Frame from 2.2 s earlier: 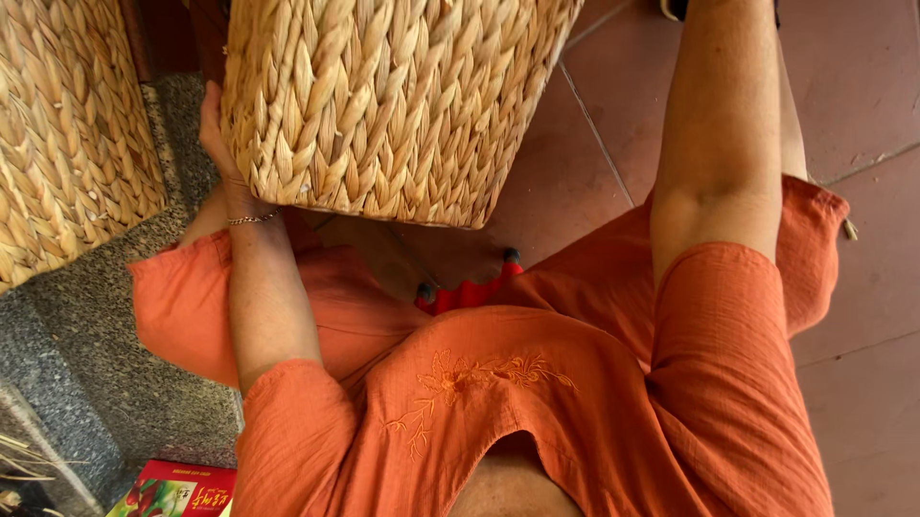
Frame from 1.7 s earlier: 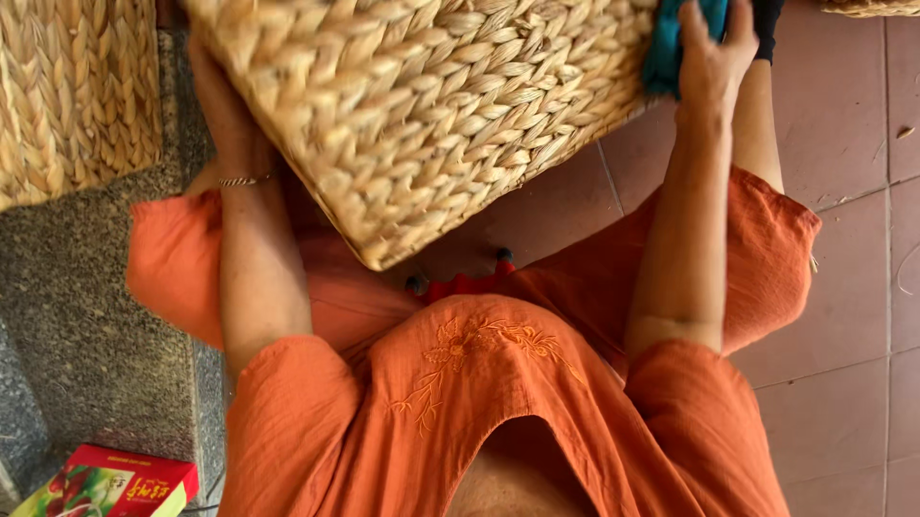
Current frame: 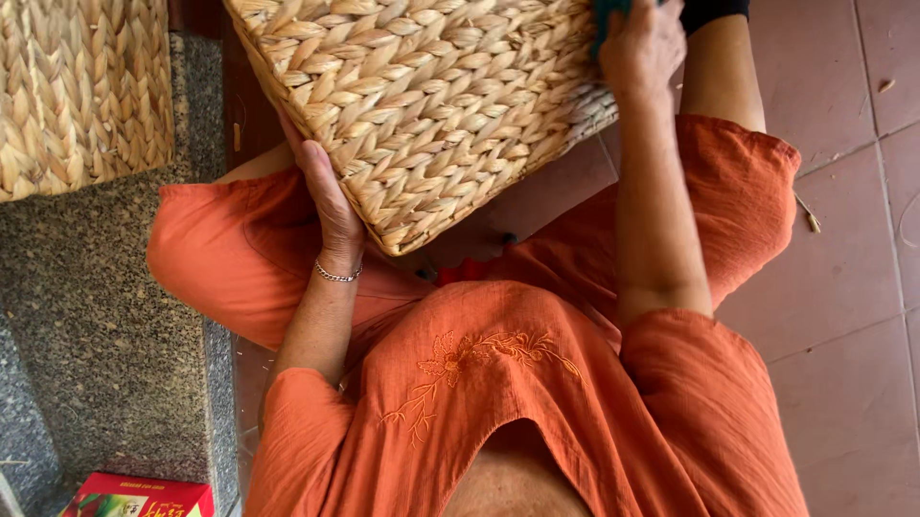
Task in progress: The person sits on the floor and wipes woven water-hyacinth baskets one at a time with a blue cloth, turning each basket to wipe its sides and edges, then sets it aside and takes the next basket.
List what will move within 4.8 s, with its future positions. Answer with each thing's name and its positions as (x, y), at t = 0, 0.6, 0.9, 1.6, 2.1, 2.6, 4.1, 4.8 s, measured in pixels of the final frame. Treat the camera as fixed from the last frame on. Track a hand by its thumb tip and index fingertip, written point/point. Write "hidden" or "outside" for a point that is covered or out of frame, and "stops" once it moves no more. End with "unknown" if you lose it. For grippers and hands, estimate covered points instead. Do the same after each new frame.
woven water-hyacinth box basket: (424, 93) (405, 89) (412, 87) (421, 90) (418, 74) (437, 64) (411, 74) (406, 80)
blue cloth: (611, 22) (620, 54) (443, 94) (498, 74) (628, 11) outside (520, 80) (485, 102)
left hand: (308, 151)/(287, 109) (292, 151)/(280, 106) (284, 155)/(280, 110) (306, 137)/(267, 103) (313, 134)/(274, 98) (320, 135)/(282, 98) (294, 157)/(287, 120) (297, 149)/(290, 114)
right hand: outside (617, 59)/(649, 13) (478, 160)/(480, 122) (513, 132)/(526, 87) (621, 3)/outside outside (554, 131)/(553, 87) (517, 164)/(520, 112)

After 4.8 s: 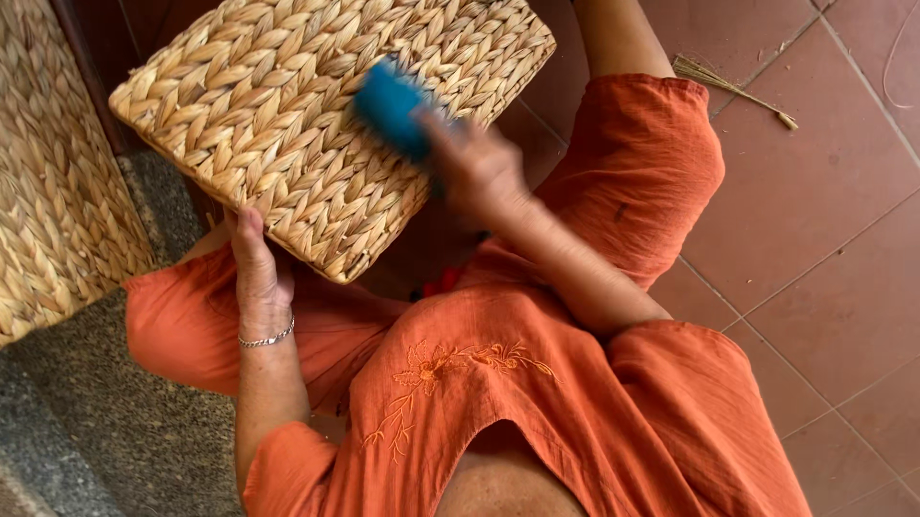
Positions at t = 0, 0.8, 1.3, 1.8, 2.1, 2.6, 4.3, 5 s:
woven water-hyacinth box basket: (328, 115) (307, 91) (381, 43) (437, 38) (434, 68) (417, 74) (431, 100) (424, 102)
blue cloth: (395, 109) (553, 34) outside (313, 145) outside (301, 192) hidden outside
left hand: (243, 209)/(239, 180) (324, 241)/(209, 189) (275, 166)/(255, 140) (400, 210)/(354, 172) (406, 215)/(366, 181) (375, 249)/(357, 212) (419, 236)/(384, 192) (418, 240)/(384, 190)
right hand: (452, 156)/(426, 107) outside outside (373, 177)/(334, 137) (493, 45)/outside (341, 212)/(309, 192) unknown

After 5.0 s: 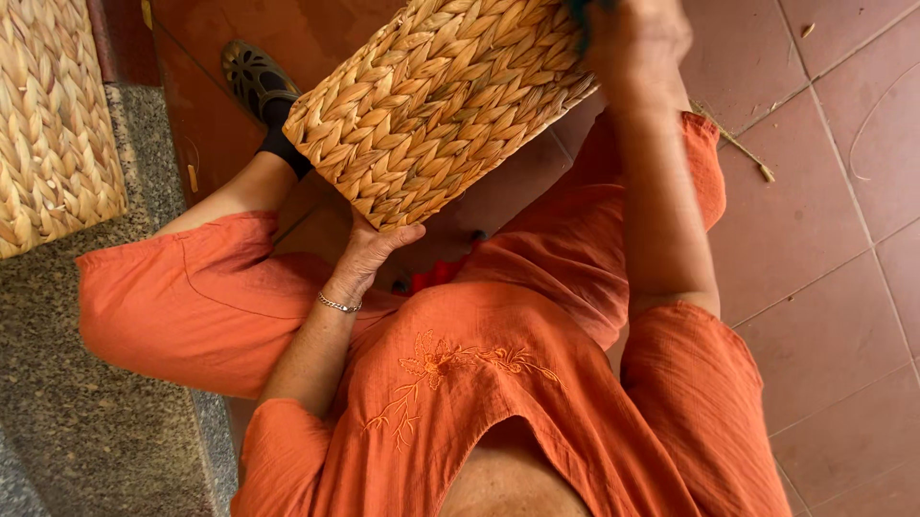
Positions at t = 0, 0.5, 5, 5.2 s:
woven water-hyacinth box basket: (446, 98) (470, 89) outside outside
blue cloth: (581, 20) (344, 173) hidden outside
left hand: (419, 232)/(389, 177) (406, 236)/(378, 188) outside outside
right hand: (595, 5)/outside (403, 199)/(365, 169) unknown

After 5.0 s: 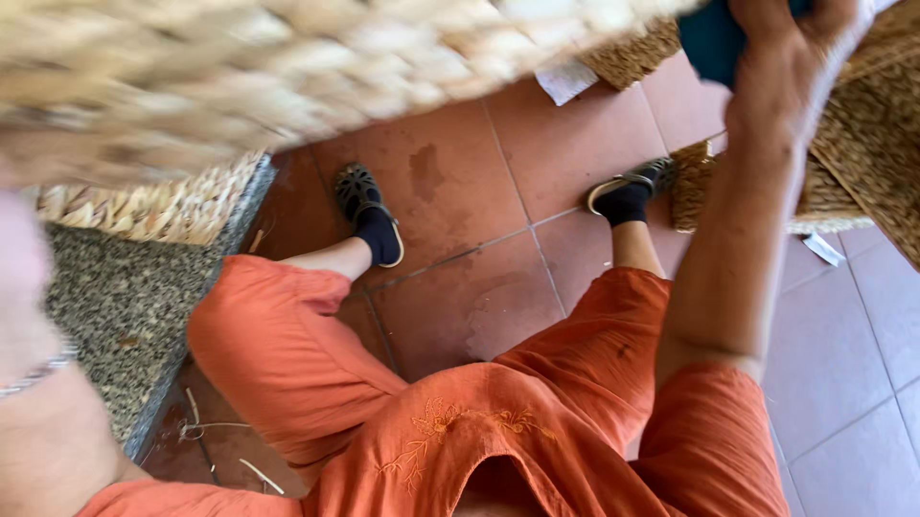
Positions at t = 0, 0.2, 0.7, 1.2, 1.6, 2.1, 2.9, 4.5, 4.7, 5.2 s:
woven water-hyacinth box basket: (331, 65) (538, 121) (522, 216) (520, 209) (506, 210) (519, 202) (524, 191) (504, 233) (523, 208) (517, 209)
blue cloth: hidden (823, 155) (662, 159) (434, 243) (623, 135) (538, 164) (601, 155) hidden (448, 251) (646, 162)
left hand: (222, 188)/(152, 102) (373, 216)/(356, 150) (410, 229)/(396, 214) (413, 237)/(381, 222) (410, 232)/(384, 215) (412, 227)/(391, 213) (469, 250)/(434, 221) (456, 334)/(414, 277) (453, 330)/(422, 277) (461, 321)/(403, 246)

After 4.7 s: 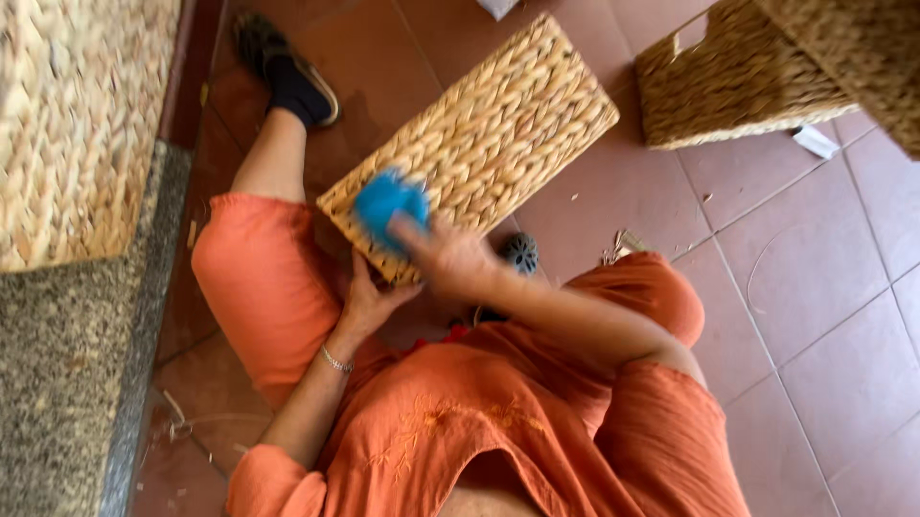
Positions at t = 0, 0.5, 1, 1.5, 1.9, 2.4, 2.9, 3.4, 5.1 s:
woven water-hyacinth box basket: (471, 146) (460, 150) (464, 148) (466, 146) (464, 148) (469, 143) (461, 149) (467, 144) (452, 184)
blue cloth: (391, 210) (600, 71) (410, 170) (433, 131) (503, 74) (370, 218) (585, 57) (418, 178) (563, 126)
left hand: (417, 289)/(378, 239) (421, 279)/(342, 211) (419, 279)/(334, 211) (420, 273)/(338, 206) (423, 272)/(338, 206) (426, 277)/(363, 217) (424, 281)/(343, 210) (419, 287)/(347, 216) (414, 284)/(340, 225)
right hand: (437, 248)/(411, 208) (570, 104)/(599, 51) (450, 206)/(427, 168) (454, 188)/(448, 131) (516, 130)/(517, 84) (419, 247)/(390, 206) (559, 94)/(591, 39) (455, 213)/(431, 175) (567, 104)/(578, 105)

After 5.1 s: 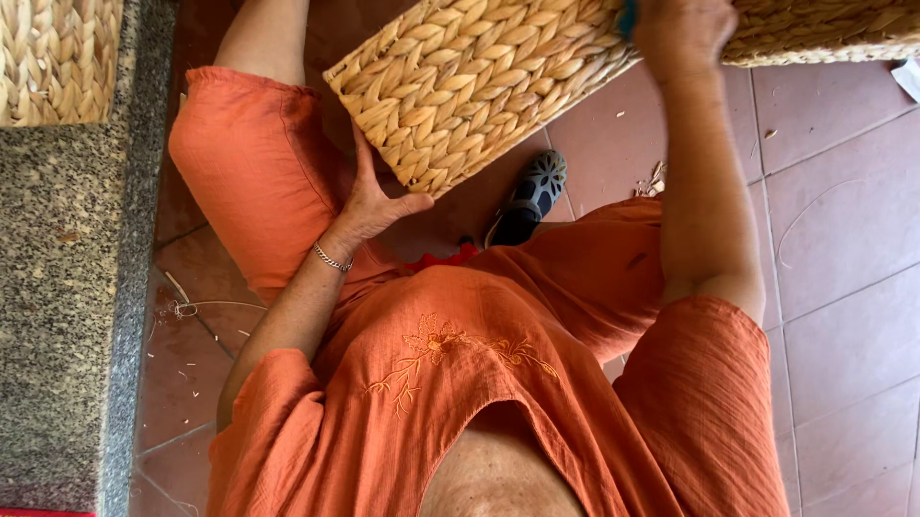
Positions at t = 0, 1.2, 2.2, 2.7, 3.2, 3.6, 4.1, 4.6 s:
woven water-hyacinth box basket: (482, 79) (538, 52) (528, 136) (536, 116) (537, 117) (526, 128) (513, 130) (503, 131)
blue cloth: (628, 17) (738, 52) (626, 106) (395, 122) (469, 112) (531, 103) (429, 184) (659, 121)
left hand: (426, 195)/(348, 115) (449, 151)/(411, 113) (421, 182)/(400, 136) (438, 198)/(404, 136) (449, 201)/(412, 137) (444, 205)/(407, 143) (440, 228)/(417, 149) (446, 222)/(402, 135)
right hand: outside (741, 32)/(739, 32) (605, 106)/(610, 68) (427, 166)/(404, 110) unknown

